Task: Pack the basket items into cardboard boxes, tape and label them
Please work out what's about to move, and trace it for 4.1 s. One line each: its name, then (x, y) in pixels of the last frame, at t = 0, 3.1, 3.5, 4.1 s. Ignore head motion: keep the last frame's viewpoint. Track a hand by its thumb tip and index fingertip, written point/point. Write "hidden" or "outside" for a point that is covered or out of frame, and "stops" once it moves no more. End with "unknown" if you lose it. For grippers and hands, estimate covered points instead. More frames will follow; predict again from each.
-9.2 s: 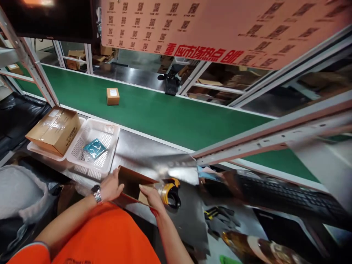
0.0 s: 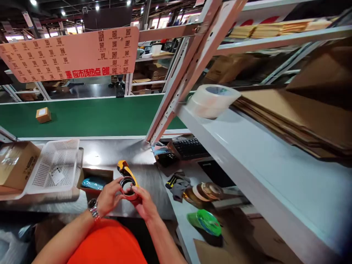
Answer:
yellow tape dispenser: (126, 178) (129, 188) (129, 188) hidden
clear tape roll: (217, 96) (211, 94) (185, 100) (109, 180)
right hand: (133, 187)/(130, 187) (202, 98)/(209, 93) (169, 117)/(179, 110) (104, 195)/(107, 190)

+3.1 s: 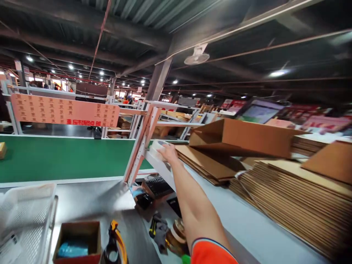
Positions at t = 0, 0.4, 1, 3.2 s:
yellow tape dispenser: (115, 244) (115, 244) hidden (94, 254)
clear tape roll: (160, 147) (148, 150) (95, 232) (73, 247)
right hand: (157, 149)/(160, 146) (145, 161)/(149, 156) (96, 254)/(98, 246) (81, 261)/(87, 245)

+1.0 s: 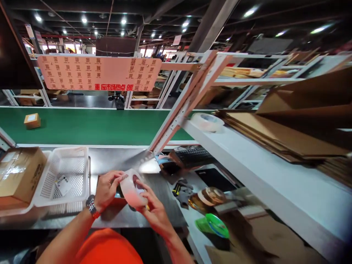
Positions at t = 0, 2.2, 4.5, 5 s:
yellow tape dispenser: hidden (129, 202) (126, 209) (148, 211)
clear tape roll: (134, 188) (115, 196) (119, 213) (150, 222)
left hand: (121, 177)/(125, 179) (97, 182)/(99, 187) (109, 182)/(113, 189) unknown
right hand: (135, 203)/(136, 198) (124, 206)/(126, 196) (122, 219)/(126, 208) (150, 220)/(149, 211)

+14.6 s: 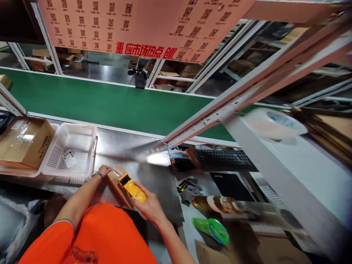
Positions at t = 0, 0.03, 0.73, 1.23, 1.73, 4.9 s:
small cardboard box: (118, 186) (118, 186) (120, 188) (126, 188) (126, 178) (124, 177)
yellow tape dispenser: (132, 188) (132, 188) (131, 188) (157, 227) (158, 187) (178, 203)
white printed label: (69, 158) (69, 158) (69, 158) (69, 158) (69, 158) (135, 203)
right hand: (134, 198)/(131, 185) (134, 198)/(131, 185) (132, 197)/(130, 181) (162, 239)/(153, 216) (156, 197)/(159, 184) (135, 206)/(134, 196)

